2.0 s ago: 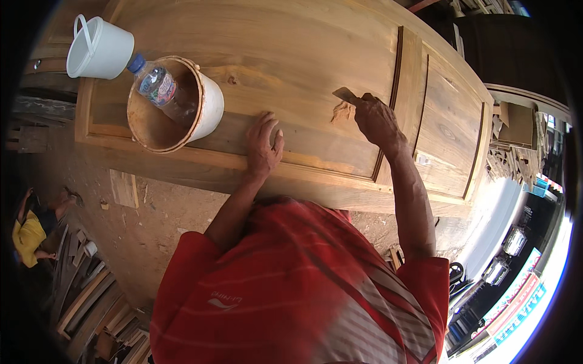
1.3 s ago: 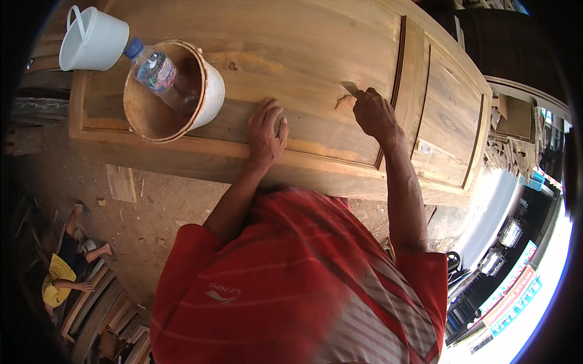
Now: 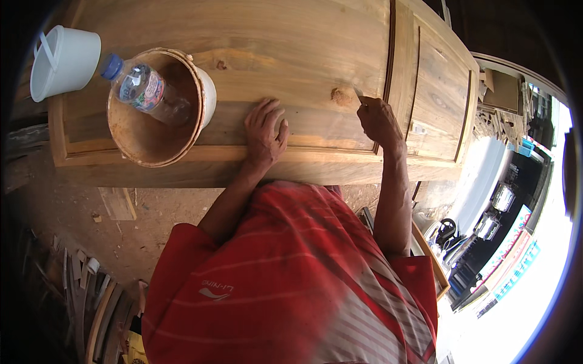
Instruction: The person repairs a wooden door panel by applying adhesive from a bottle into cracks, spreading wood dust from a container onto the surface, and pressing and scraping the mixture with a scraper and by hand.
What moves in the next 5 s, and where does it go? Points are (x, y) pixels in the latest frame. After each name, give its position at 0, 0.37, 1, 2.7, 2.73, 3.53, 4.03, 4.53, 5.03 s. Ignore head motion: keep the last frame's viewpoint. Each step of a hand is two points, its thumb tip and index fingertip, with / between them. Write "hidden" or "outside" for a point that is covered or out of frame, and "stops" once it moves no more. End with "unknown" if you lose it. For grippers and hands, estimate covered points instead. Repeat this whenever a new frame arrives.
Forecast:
metal scraper with wooden handle: (361, 98) (356, 105) (349, 107) (387, 92) (388, 91) (380, 96) (353, 102) (360, 101) (340, 101)
right hand: (362, 106)/(362, 108) (359, 110)/(358, 112) (349, 117)/(351, 119) (398, 100)/(392, 89) (399, 98)/(392, 87) (391, 96)/(379, 90) (367, 106)/(357, 96) (375, 107)/(365, 96) (347, 111)/(347, 108)

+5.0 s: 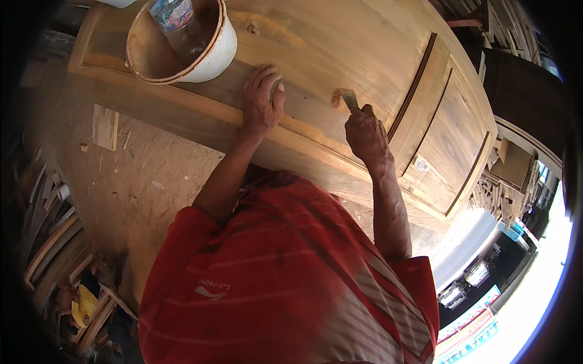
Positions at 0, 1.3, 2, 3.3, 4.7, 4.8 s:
metal scraper with wooden handle: (353, 105) (358, 113) (376, 103) (375, 124) stops
left hand: (281, 86)/(280, 75) (283, 90)/(283, 79) (277, 87)/(277, 78) (224, 99)/(219, 86) (247, 95)/(250, 81) (248, 94)/(250, 82)
right hand: (356, 117)/(356, 115) (358, 127)/(361, 116) (374, 117)/(376, 108) (345, 114)/(354, 106) (334, 112)/(348, 102) (335, 108)/(345, 99)

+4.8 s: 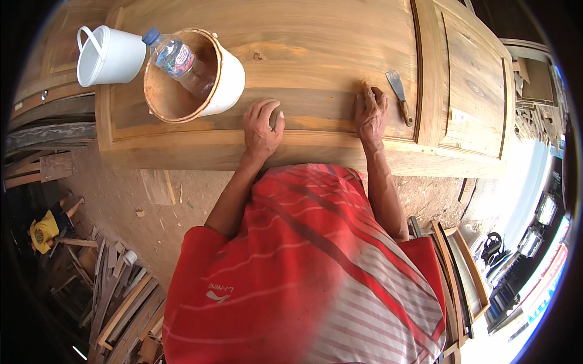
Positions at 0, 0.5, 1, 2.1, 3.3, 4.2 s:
left hand: (279, 114)/(277, 102) (280, 112)/(277, 103) (280, 113)/(278, 104) (279, 111)/(278, 104) (279, 110)/(277, 104) (279, 151)/(291, 141)
right hand: (360, 96)/(364, 84) (334, 103)/(336, 95) (325, 117)/(332, 93) (336, 113)/(342, 93) (330, 112)/(337, 90) (344, 128)/(348, 105)

